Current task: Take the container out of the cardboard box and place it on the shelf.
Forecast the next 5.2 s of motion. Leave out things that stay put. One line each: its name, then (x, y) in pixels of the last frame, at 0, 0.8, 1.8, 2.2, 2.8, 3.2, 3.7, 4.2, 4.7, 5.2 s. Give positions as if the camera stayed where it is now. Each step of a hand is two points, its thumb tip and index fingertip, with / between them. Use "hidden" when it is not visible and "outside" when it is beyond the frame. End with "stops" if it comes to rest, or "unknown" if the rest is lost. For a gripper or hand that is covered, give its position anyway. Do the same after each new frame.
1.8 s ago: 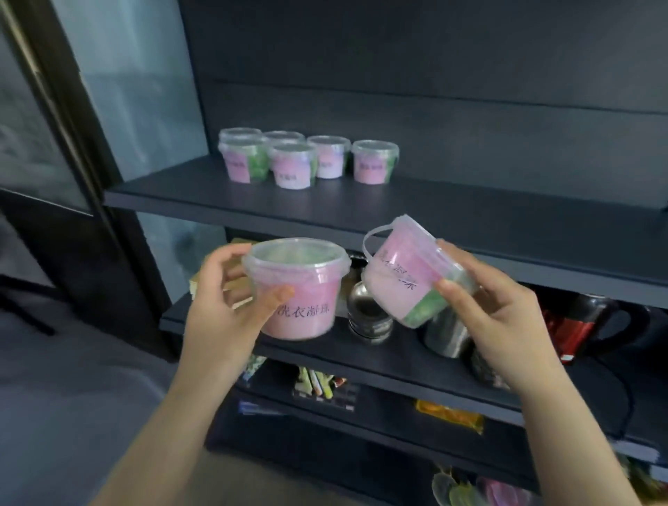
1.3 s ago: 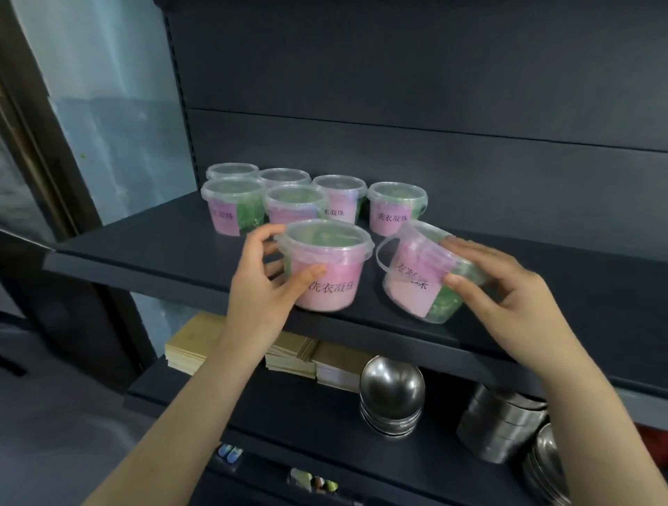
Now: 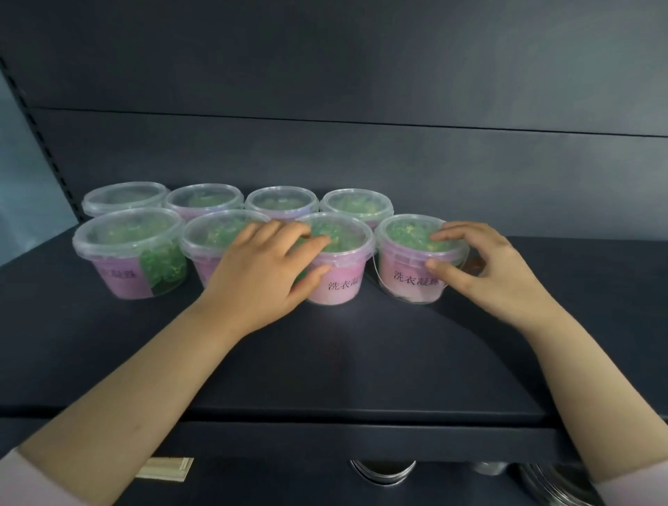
left hand: (320, 263)/(314, 239) (317, 262)/(322, 245) (338, 500)/(354, 434) outside outside outside outside outside outside outside
right hand: (428, 264)/(429, 239) (431, 260)/(429, 247) outside/(503, 496) outside unknown

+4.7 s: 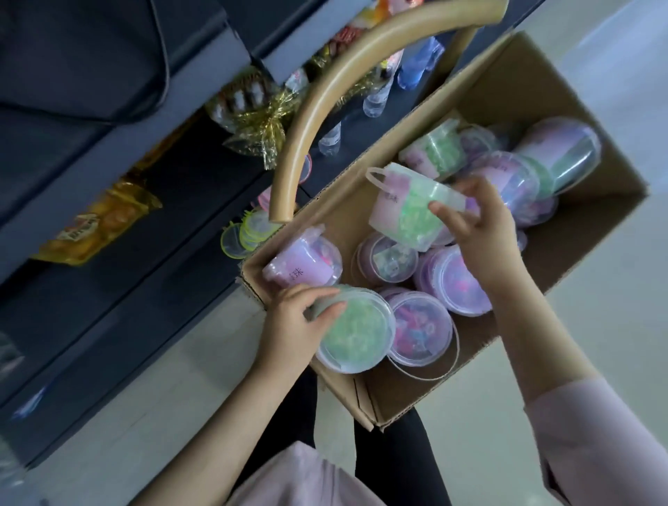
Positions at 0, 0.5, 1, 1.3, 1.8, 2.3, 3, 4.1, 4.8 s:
tub of green laundry pods: (353, 329) (322, 403) hidden hidden hidden hidden hidden hidden hidden
left hand: (342, 306)/(337, 293) outside/(221, 481) unknown

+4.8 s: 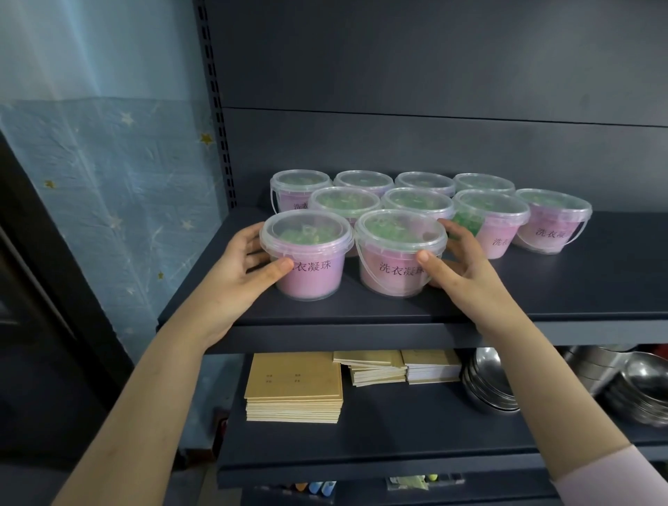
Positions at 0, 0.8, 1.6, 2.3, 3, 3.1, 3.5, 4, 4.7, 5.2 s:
tub of green laundry pods: (400, 251) (368, 245) stops
tub of green laundry pods: hidden hidden outside outside outside outside outside outside outside (579, 277)
tub of green laundry pods: hidden hidden outside outside outside outside outside outside outside (657, 264)
left hand: (291, 261)/(276, 223) outside outside outside outside outside outside outside outside (613, 285)/(514, 251)
right hand: (420, 256)/(432, 218) outside outside outside outside outside outside outside outside outside

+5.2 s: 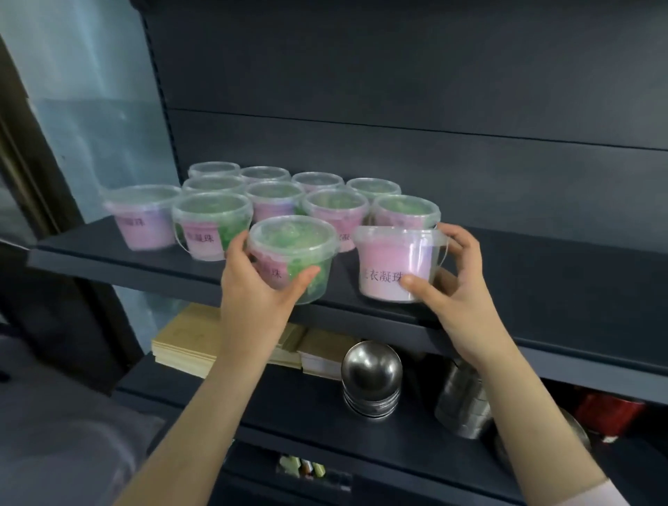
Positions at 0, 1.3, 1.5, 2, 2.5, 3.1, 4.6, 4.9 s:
tub of green laundry pods: (293, 257) (277, 238) (279, 237) stops
tub of green laundry pods: (398, 263) (367, 250) stops
left hand: (320, 268)/(251, 227) (252, 226)/(253, 212) (251, 227)/(258, 217) (253, 225)/(259, 206) (253, 226)/(261, 215) (248, 234)/(258, 206) outside outside
right hand: (404, 282)/(434, 230) (379, 238)/(400, 225) (380, 246)/(396, 229) (385, 242)/(395, 223) (374, 241)/(394, 220) (396, 259)/(415, 237) outside outside

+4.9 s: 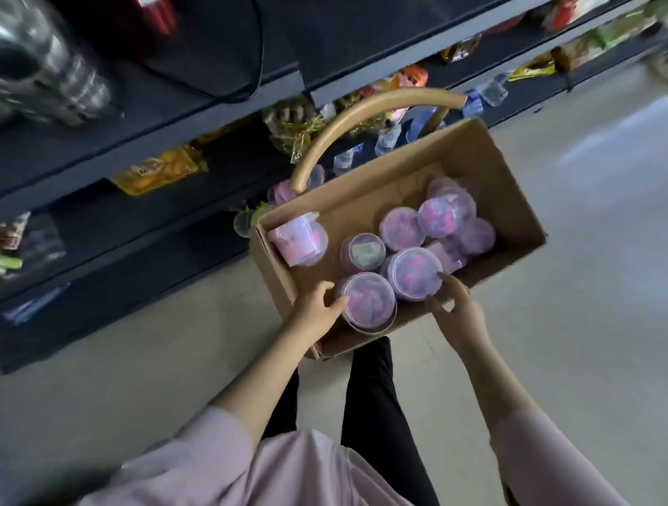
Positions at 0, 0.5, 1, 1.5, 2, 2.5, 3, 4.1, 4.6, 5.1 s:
tub of pink and blue laundry pods: (367, 300) (366, 299) (357, 289) outside hidden hidden hidden hidden hidden hidden
tub of pink and blue laundry pods: (414, 273) (413, 274) (416, 253) (206, 380) hidden hidden hidden hidden hidden hidden
left hand: (346, 297)/(333, 285) (359, 295)/(342, 294) (349, 283)/(341, 286) outside unknown
right hand: (427, 300)/(436, 277) (414, 268)/(421, 246) (419, 246)/(423, 231) (210, 374)/(223, 346) unknown

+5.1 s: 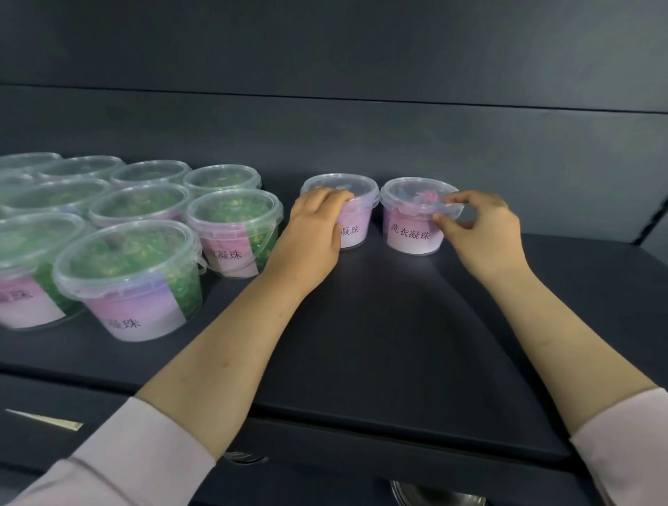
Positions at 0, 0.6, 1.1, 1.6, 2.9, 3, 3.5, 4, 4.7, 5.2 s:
left hand: (333, 224)/(345, 191) (339, 236)/(347, 192) (264, 394)/(268, 332) outside outside outside outside outside unknown
right hand: (437, 217)/(444, 199) (436, 218)/(439, 203) (450, 445)/(479, 379) outside outside outside outside outside unknown

